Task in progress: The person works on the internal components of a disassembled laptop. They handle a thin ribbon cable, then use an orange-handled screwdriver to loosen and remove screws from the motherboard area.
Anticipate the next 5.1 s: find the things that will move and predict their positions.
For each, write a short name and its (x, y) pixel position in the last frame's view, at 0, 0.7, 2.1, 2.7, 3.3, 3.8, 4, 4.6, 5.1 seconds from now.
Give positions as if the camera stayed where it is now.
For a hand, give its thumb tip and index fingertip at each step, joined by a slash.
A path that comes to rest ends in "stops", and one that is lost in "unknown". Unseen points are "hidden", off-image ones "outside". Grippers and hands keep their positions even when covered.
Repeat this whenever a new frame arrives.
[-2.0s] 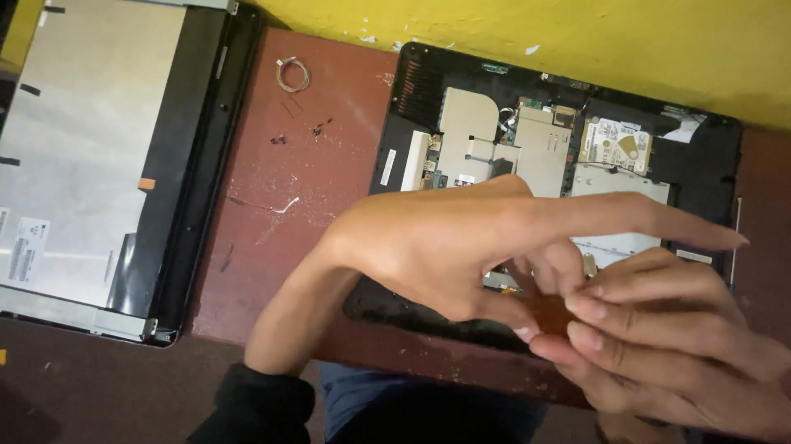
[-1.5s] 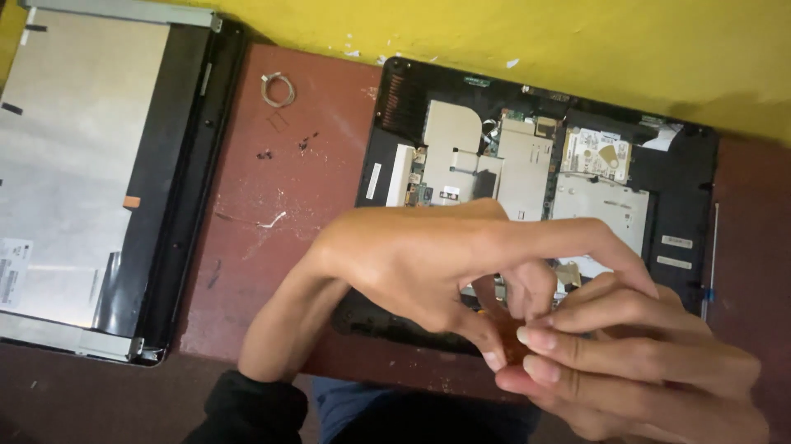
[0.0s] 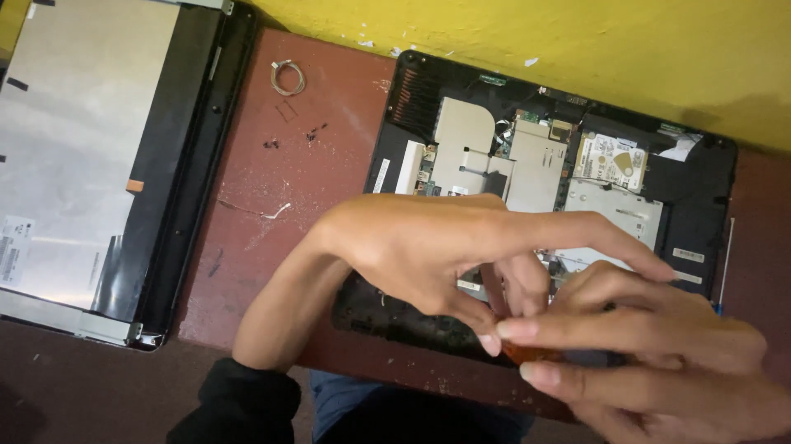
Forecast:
orange-handled screwdriver: (519, 349) (508, 344) (521, 340) (504, 346) (521, 329) (501, 347) (501, 342) (506, 340) (511, 332)
left hand: (492, 338)/(648, 263) (500, 365)/(652, 281) (503, 363)/(636, 269) (495, 392)/(655, 284) (495, 325)/(650, 226) (483, 348)/(621, 277) (494, 351)/(640, 278) (503, 363)/(638, 260) (492, 357)/(660, 246)
right hand: (532, 392)/(514, 360) (546, 424)/(508, 363) (541, 391)/(509, 332) (553, 407)/(494, 353) (547, 372)/(535, 337) (506, 377)/(501, 348) (518, 380)/(491, 349) (545, 405)/(514, 348) (547, 386)/(529, 339)

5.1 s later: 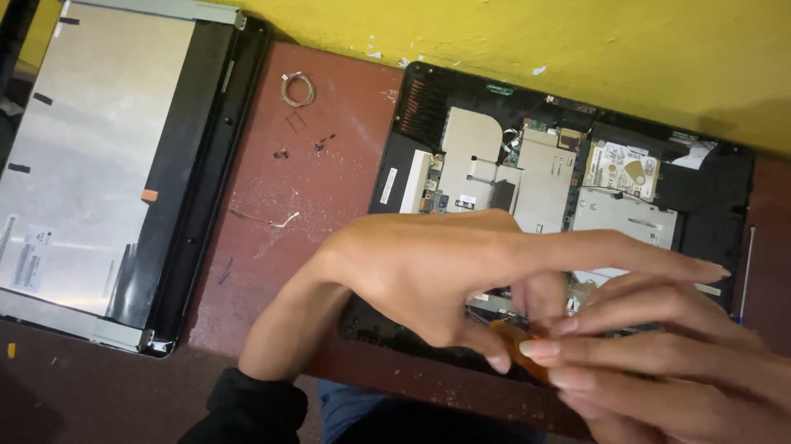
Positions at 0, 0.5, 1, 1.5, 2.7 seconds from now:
orange-handled screwdriver: (522, 349) (517, 352) (521, 354) (512, 351) (514, 334)
left hand: (503, 374)/(676, 263) (518, 377)/(666, 279) (521, 390)/(651, 292) (507, 381)/(640, 282) (509, 369)/(644, 246)
right hand: (560, 405)/(540, 357) (574, 416)/(524, 359) (574, 395)/(521, 335) (551, 423)/(512, 391) (508, 369)/(509, 340)

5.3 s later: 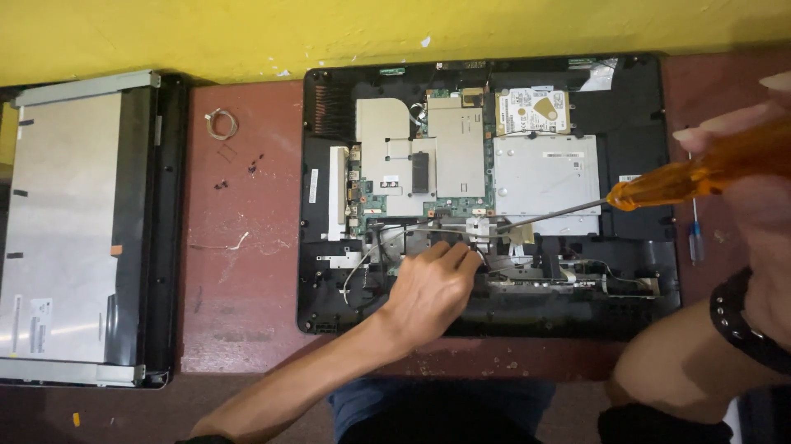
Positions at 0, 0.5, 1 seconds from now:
orange-handled screwdriver: (655, 187) (707, 171) hidden
left hand: (440, 267)/(460, 277) (401, 266)/(384, 267) (285, 232)/(262, 245)
right hand: (746, 151)/(697, 134) (783, 101)/(718, 28) (740, 179)/(719, 178)

